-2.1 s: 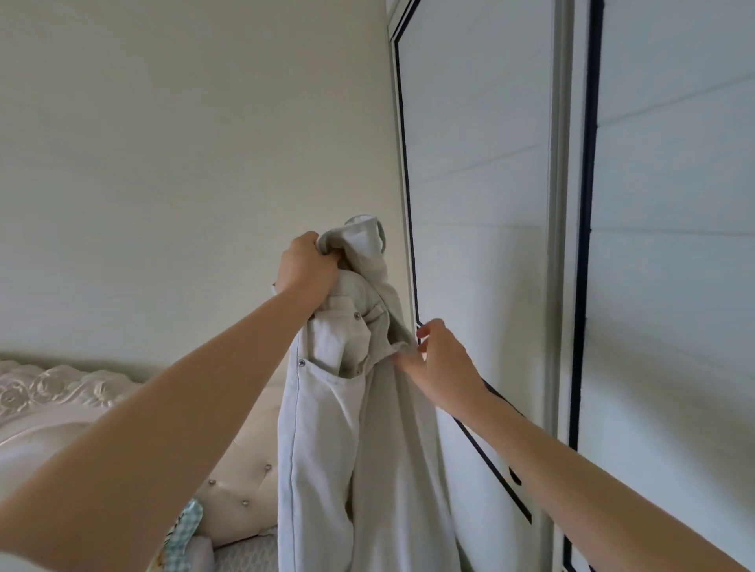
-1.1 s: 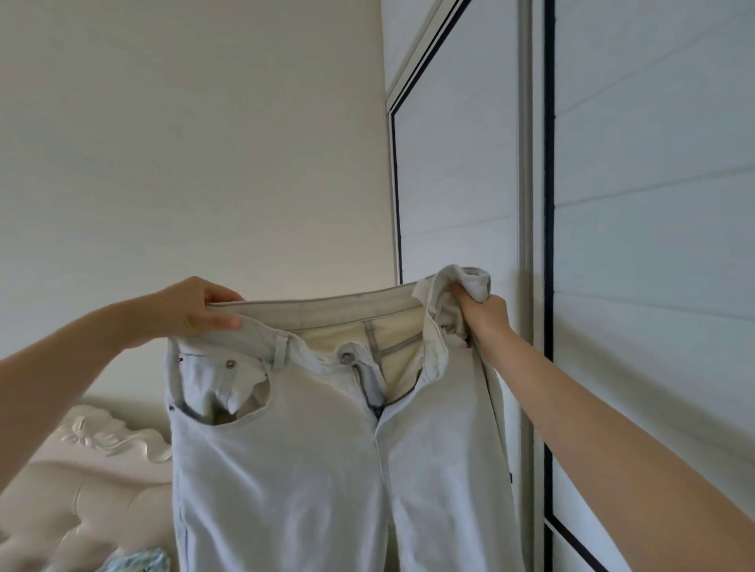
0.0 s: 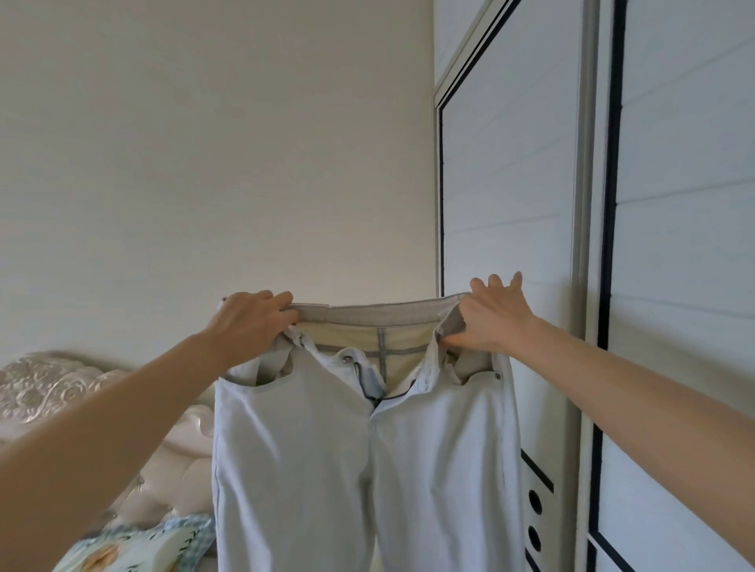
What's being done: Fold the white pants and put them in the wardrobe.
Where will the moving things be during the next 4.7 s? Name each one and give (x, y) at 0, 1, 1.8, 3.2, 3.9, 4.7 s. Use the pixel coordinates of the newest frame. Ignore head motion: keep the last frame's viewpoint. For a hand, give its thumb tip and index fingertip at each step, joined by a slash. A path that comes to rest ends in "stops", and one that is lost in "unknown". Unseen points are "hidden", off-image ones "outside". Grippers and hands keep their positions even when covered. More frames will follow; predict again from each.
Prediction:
white pants: (368, 454) (358, 437) (392, 494) outside outside outside
left hand: (249, 339)/(268, 333) (316, 295)/(297, 301) (321, 373)/(289, 396) outside outside outside
right hand: (441, 338)/(476, 321) (434, 319)/(442, 319) (411, 346)/(447, 329) outside outside outside

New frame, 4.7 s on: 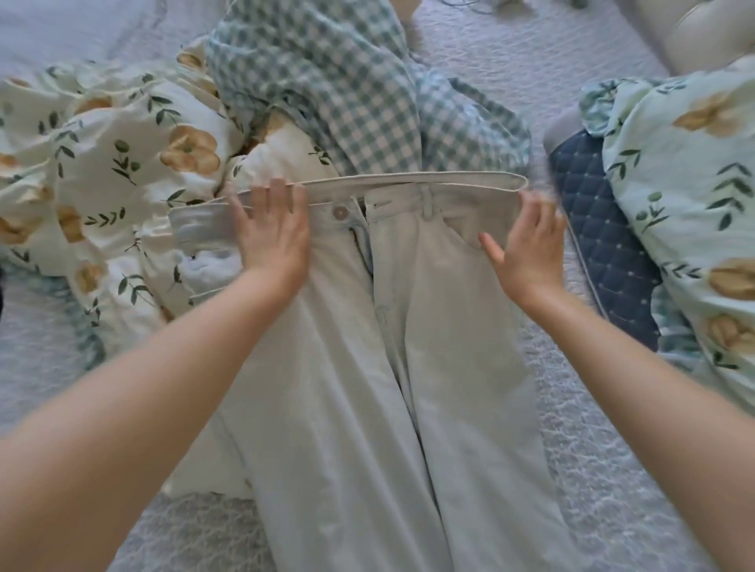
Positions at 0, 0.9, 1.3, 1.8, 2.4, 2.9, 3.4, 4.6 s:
white pants: (389, 377) (410, 393) (351, 433) (308, 401) (314, 435) (328, 503) (352, 513) (376, 548)
left hand: (282, 240)/(291, 184) (418, 298)/(401, 265) (307, 229)/(350, 252) (189, 260)/(203, 260) (205, 263)/(192, 257) (300, 442)/(273, 431) (285, 500)/(288, 478) outside
right hand: (484, 234)/(528, 193) (521, 235)/(528, 253) (345, 308)/(344, 256) (187, 339)/(191, 302) (298, 501)/(310, 473) outside/(346, 544) outside outside

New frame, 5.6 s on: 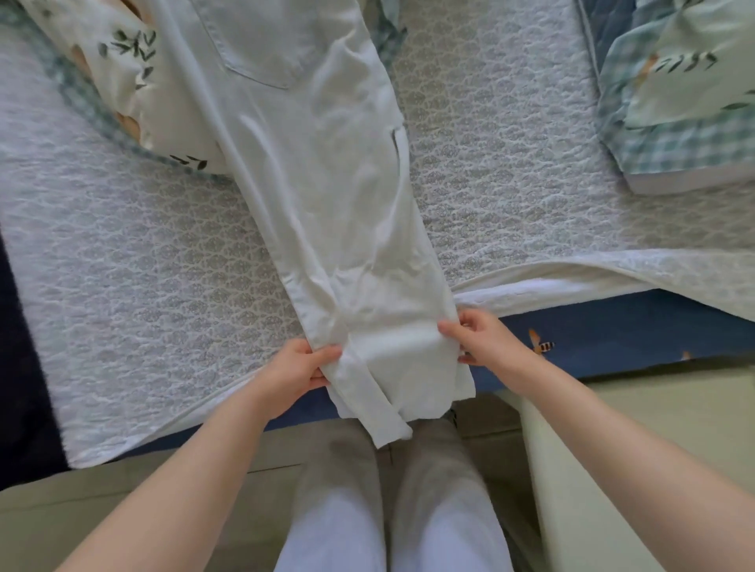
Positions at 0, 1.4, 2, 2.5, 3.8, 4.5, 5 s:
white pants: (330, 195) (349, 246) (343, 235) (341, 236) (346, 251) (347, 252) (344, 245)
left hand: (340, 349)/(350, 346) (352, 377)/(366, 383) (332, 397)/(335, 395) (364, 395)/(338, 395) (364, 431)/(359, 414) (355, 452)/(357, 441) (354, 450)/(349, 449)
right hand: (438, 321)/(436, 326) (443, 364)/(436, 370) (478, 369)/(474, 366) (440, 381)/(448, 369) (455, 414)/(439, 395) (469, 420)/(457, 403) (464, 409)/(458, 403)

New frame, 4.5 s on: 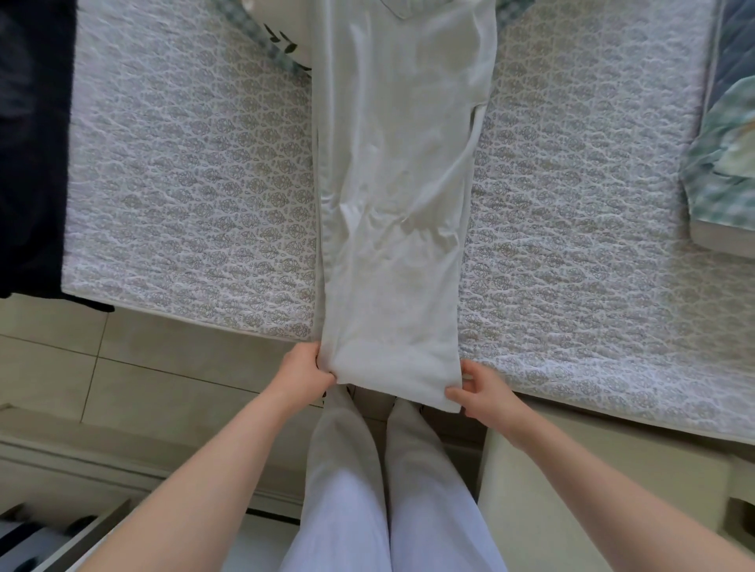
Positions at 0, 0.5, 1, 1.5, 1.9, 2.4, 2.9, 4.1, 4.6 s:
white pants: (395, 189) (393, 183) (392, 178) (394, 174) (395, 176) (395, 176) (393, 176) (391, 195) (394, 213)
left hand: (330, 379)/(336, 370) (328, 378)/(324, 376) (336, 279)/(335, 285) (296, 283)/(304, 287) (338, 302)/(337, 305) (345, 299)/(339, 306) (310, 307)/(315, 304) (323, 427)/(331, 402) (348, 481)/(347, 448)
right hand: (448, 390)/(442, 372) (446, 381)/(442, 375) (439, 308)/(440, 310) (453, 309)/(450, 312) (441, 336)/(450, 335) (436, 341)/(439, 336) (446, 339)/(448, 336) (449, 425)/(438, 385) (470, 487)/(452, 434)

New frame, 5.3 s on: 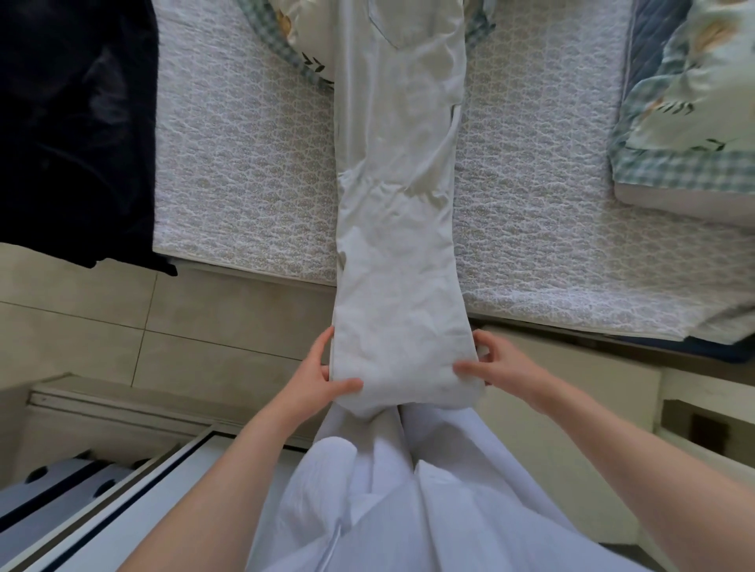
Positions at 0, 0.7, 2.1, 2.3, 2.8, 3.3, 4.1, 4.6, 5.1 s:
white pants: (396, 195) (392, 202) (395, 161) (394, 164) (395, 166) (395, 165) (392, 168) (394, 162) (402, 126)
left hand: (360, 384)/(334, 330) (342, 364)/(347, 350) (352, 294)/(348, 291) (355, 303)/(345, 306) (355, 277)/(348, 259) (364, 284)/(367, 280) (346, 309)/(339, 300) (363, 298)/(361, 278) (356, 319)/(366, 289)
right hand: (456, 367)/(451, 347) (449, 360)/(457, 340) (433, 264)/(439, 265) (434, 273)/(440, 267) (431, 277)/(429, 252) (432, 273)/(430, 249) (431, 325)/(432, 271) (439, 316)/(423, 275) (466, 301)/(457, 277)

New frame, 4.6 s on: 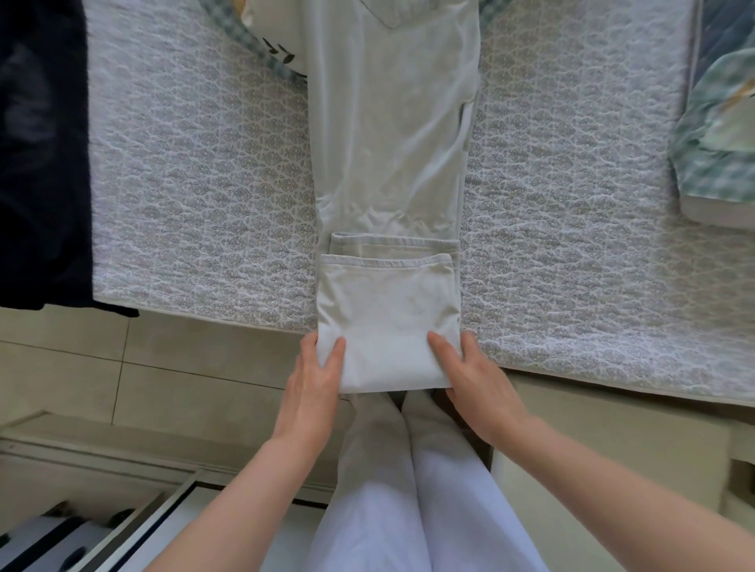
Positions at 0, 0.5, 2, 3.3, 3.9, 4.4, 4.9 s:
white pants: (389, 183) (398, 137) (395, 56) (416, 147) (414, 146) (410, 141) (408, 147)
left hand: (354, 365)/(350, 337) (343, 403)/(356, 361) (348, 178)/(328, 184) (469, 208)/(468, 178) (473, 215)/(466, 210) (466, 194)/(445, 195) (460, 192)/(444, 185)
right hand: (453, 384)/(432, 331) (491, 375)/(478, 342) (453, 170)/(455, 195) (519, 187)/(515, 193) (493, 169)/(504, 176) (462, 180)/(453, 188) (488, 155)/(480, 162)

